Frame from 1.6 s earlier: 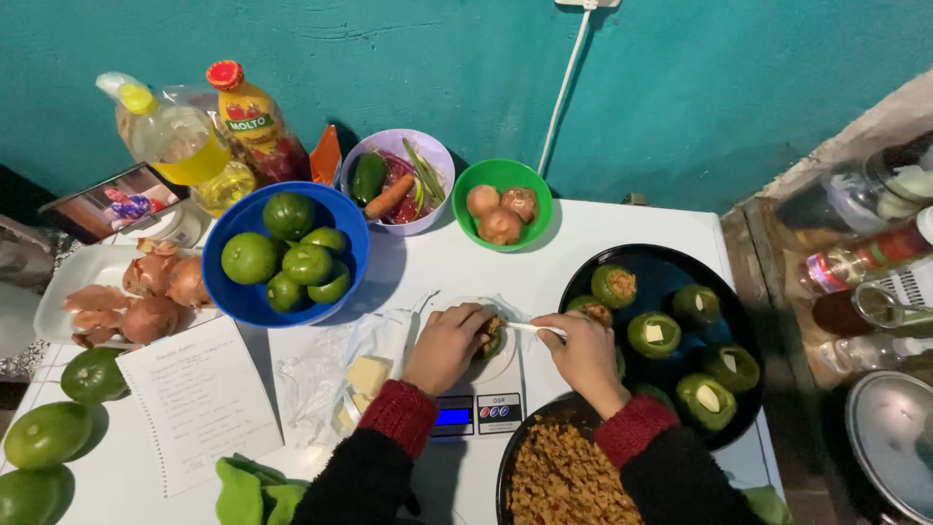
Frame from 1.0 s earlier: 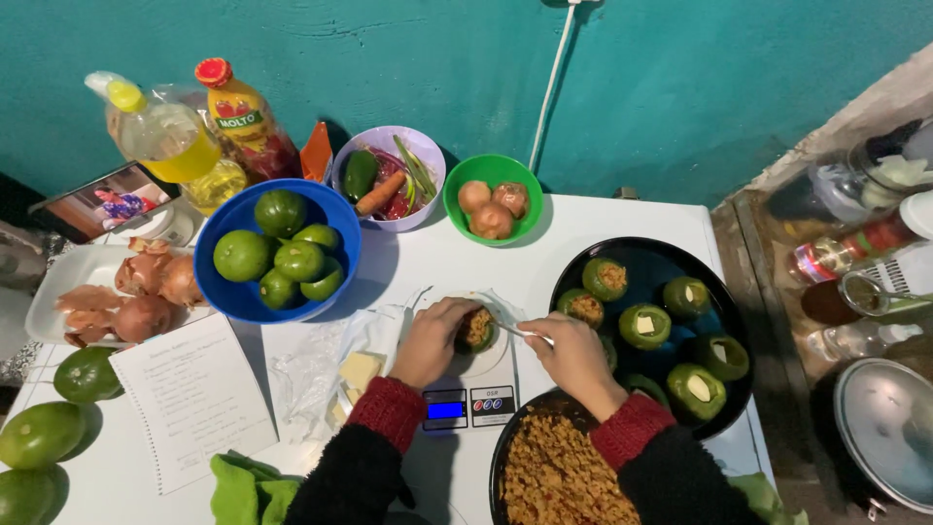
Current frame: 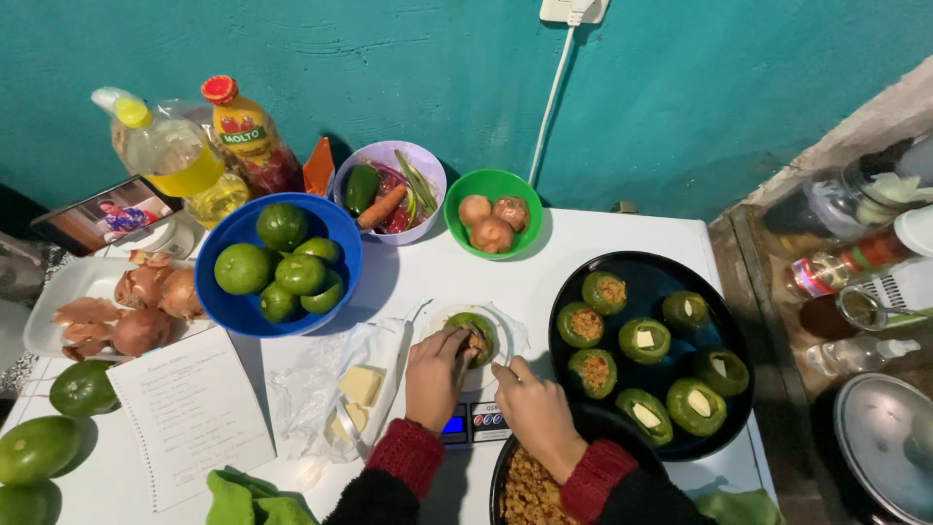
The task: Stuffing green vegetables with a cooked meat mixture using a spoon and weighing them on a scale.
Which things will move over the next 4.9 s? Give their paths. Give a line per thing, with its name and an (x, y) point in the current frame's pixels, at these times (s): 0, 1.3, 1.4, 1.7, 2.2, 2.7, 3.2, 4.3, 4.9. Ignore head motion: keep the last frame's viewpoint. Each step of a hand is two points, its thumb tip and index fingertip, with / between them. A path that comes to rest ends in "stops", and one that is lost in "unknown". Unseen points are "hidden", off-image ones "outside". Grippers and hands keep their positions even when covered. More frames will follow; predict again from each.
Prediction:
metal spoon: (504, 370) (490, 353) (489, 361) (510, 360) (489, 379) (504, 362) (505, 369) (492, 373) (646, 462)
left hand: (470, 351)/(464, 331) (473, 357)/(445, 328) (470, 360)/(442, 329) (463, 367)/(435, 332) (459, 373)/(435, 337) (453, 374)/(434, 341) (437, 385)/(418, 352) (440, 406)/(426, 371) (390, 442)/(384, 409)
right hand: (504, 389)/(500, 371) (513, 387)/(504, 370) (510, 388)/(500, 372) (508, 388)/(499, 371) (501, 394)/(493, 376) (511, 385)/(503, 366) (512, 384)/(505, 368) (503, 396)/(496, 380) (669, 457)/(675, 449)

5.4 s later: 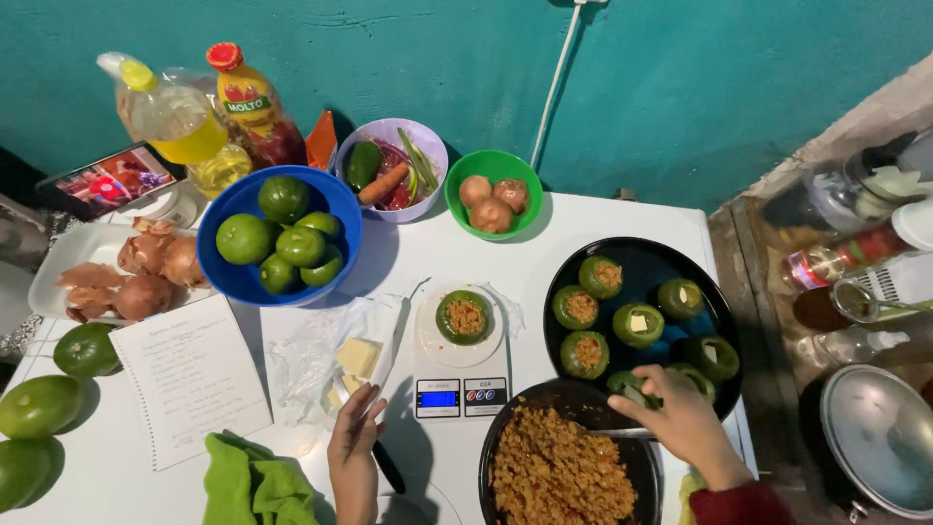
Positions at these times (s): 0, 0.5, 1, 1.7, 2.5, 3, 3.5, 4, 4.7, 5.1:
round green stuffed zucchini: (465, 316) (466, 320) (468, 310) (610, 279) (649, 265) stops
round green stuffed zucchini: (679, 299) (679, 299) (679, 299) (679, 299) (679, 299) (679, 299) (675, 308) (714, 302) (458, 327) (458, 317)
left hand: (371, 421)/(367, 388) (440, 348)/(423, 310) (446, 346)/(430, 301) (577, 316)/(566, 263) (436, 407)/(428, 381) (429, 416)/(425, 387) (412, 430)/(409, 404) (396, 423)/(397, 409) (371, 396)/(380, 383) (372, 398)/(382, 384)
right hand: (615, 402)/(642, 376) (485, 288)/(486, 300) (476, 286)/(477, 295) (625, 257)/(605, 260) (642, 247)/(629, 250) (686, 281)/(698, 293) (667, 280)/(670, 296) (718, 279)/(692, 289) (454, 304)/(451, 311) (476, 304)/(487, 300)

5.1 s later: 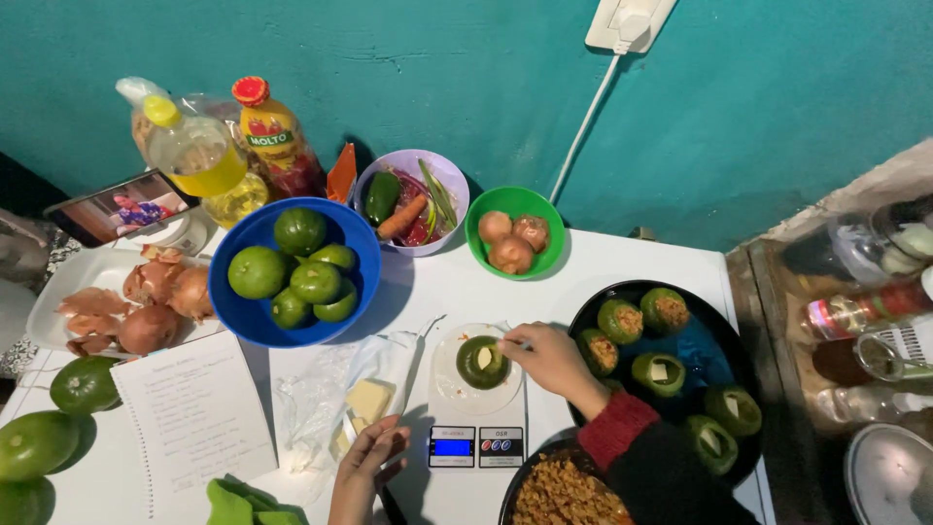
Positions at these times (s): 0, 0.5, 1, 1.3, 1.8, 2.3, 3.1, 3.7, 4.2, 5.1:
metal spoon: (637, 484) (637, 484) (637, 484) (637, 484) (637, 484) (637, 484) (575, 444) (557, 477) (582, 477) (574, 508)
white digital kitchen scale: (477, 410) (479, 405) (484, 401) (487, 390) (484, 386) (485, 402) stops
black pan of meat mixture: (569, 496) (569, 496) (569, 496) (569, 496) (569, 496) (569, 496) (569, 496) (569, 496) (576, 521) (583, 519)
left hand: (384, 437)/(394, 421) (381, 449)/(391, 433) (364, 460)/(374, 440) (369, 460)/(378, 443) (388, 469)/(396, 451) (395, 467)/(403, 449) (440, 473)/(449, 458) (443, 473)/(450, 456) (491, 490)/(487, 458) (506, 493)/(505, 456)
right hand: (499, 346)/(509, 340) (511, 445)/(539, 419) (528, 420)/(531, 410) (561, 390)/(577, 393) (537, 389)/(544, 392) (617, 419)/(620, 408) (647, 502)/(630, 477) outside/(594, 500) (630, 516)/(612, 501) outside

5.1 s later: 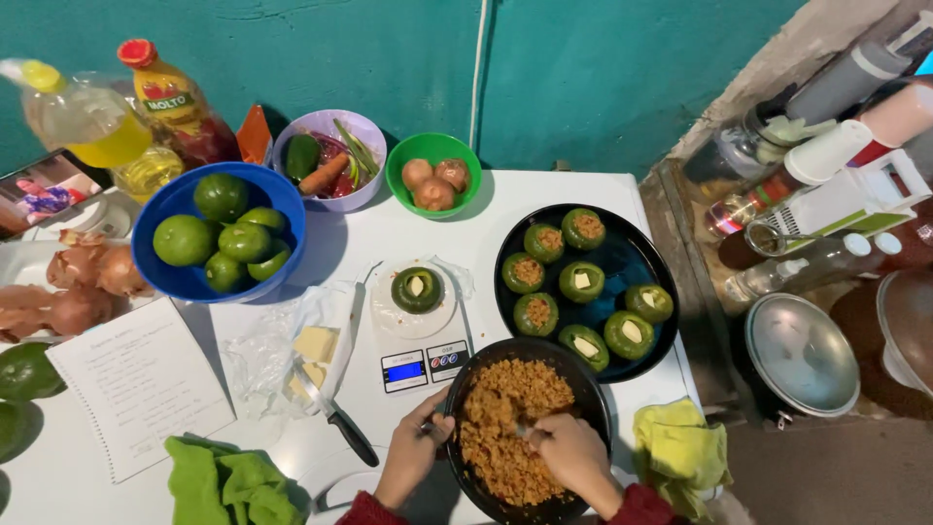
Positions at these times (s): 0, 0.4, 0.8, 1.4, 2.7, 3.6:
metal spoon: (528, 430) (521, 421) (506, 448) (538, 407) (564, 402) (547, 401)
right hand: (533, 436)/(532, 442) (538, 430)/(543, 437) (516, 456)/(527, 467) (539, 421)/(545, 425) (570, 410)/(577, 413) (565, 415)/(581, 429)

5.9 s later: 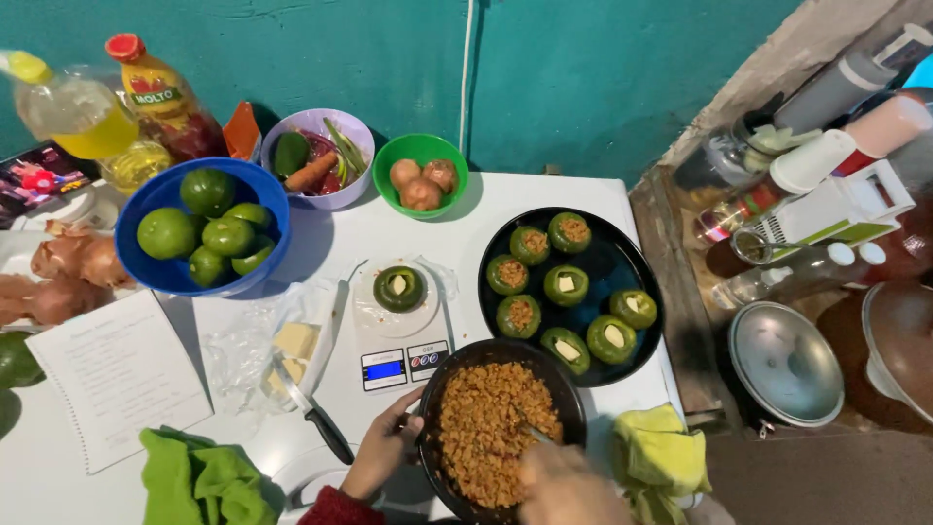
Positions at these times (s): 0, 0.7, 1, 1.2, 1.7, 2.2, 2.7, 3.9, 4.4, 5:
metal spoon: (536, 435) (511, 406) (553, 386) (525, 389) (514, 397) (526, 385) (462, 309) (422, 275) (420, 284) (502, 368)
black pan of meat mixture: (500, 429) (497, 424) (498, 425) (500, 424) (496, 424) (495, 425) (487, 411) stops
left hand: (421, 420)/(425, 392) (420, 416)/(424, 391) (423, 420)/(424, 393) (423, 420)/(424, 392) (418, 421)/(420, 395) (417, 421)/(421, 398) (395, 408)/(400, 395) (381, 356)/(383, 340) (395, 401)/(399, 385) (400, 405)/(405, 392)
right hand: (566, 512)/(589, 501) (534, 427)/(524, 410) (570, 406)/(562, 387) (535, 400)/(528, 386) (528, 399)/(527, 395) (539, 384)/(535, 381) (485, 307)/(482, 302) (456, 284)/(442, 279) (451, 282)/(441, 281) (532, 367)/(531, 358)

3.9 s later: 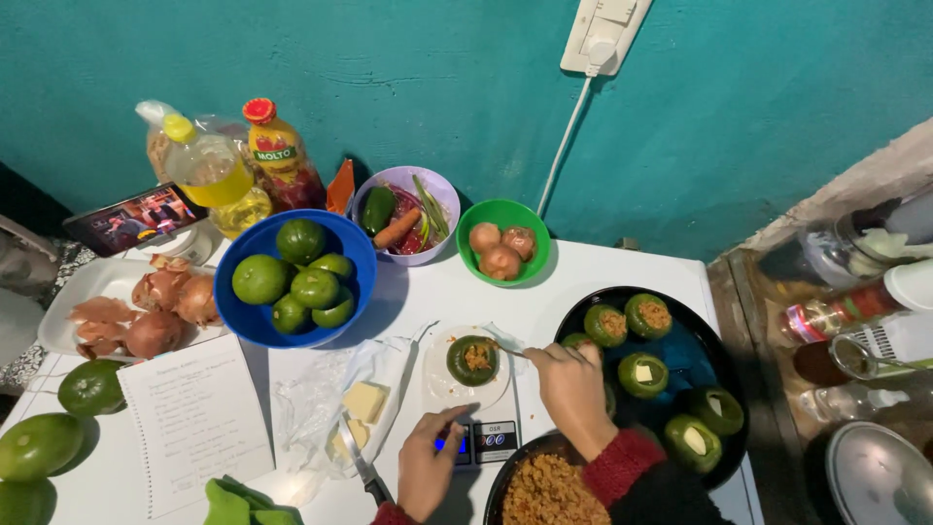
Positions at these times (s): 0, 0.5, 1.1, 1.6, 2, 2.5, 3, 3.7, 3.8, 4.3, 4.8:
metal spoon: (510, 350) (505, 357) (587, 464) (572, 479) (586, 487) (598, 479) (597, 471) (599, 456) (596, 447) (547, 377) (508, 345)
black pan of meat mixture: (561, 499) (561, 499) (561, 499) outside outside outside (570, 524) (570, 522) (569, 523) (567, 505) (567, 505)
left hand: (458, 429)/(461, 410) (460, 472)/(465, 454) (470, 483)/(474, 467) (483, 496)/(486, 468) (485, 497)/(486, 469) (483, 497)/(487, 471) (482, 499)/(485, 472) (483, 498)/(485, 472) (481, 497)/(484, 473) (476, 490)/(476, 468) (465, 481)/(462, 462)
right hand: (545, 365)/(530, 357) (538, 360)/(526, 357) (624, 469)/(620, 457) (586, 478)/(577, 468) (606, 485)/(599, 480) (615, 480)/(610, 476) (617, 468)/(610, 463) (621, 451)/(612, 447) (619, 443)/(610, 439) (576, 371)/(567, 366) (526, 337)/(522, 332)

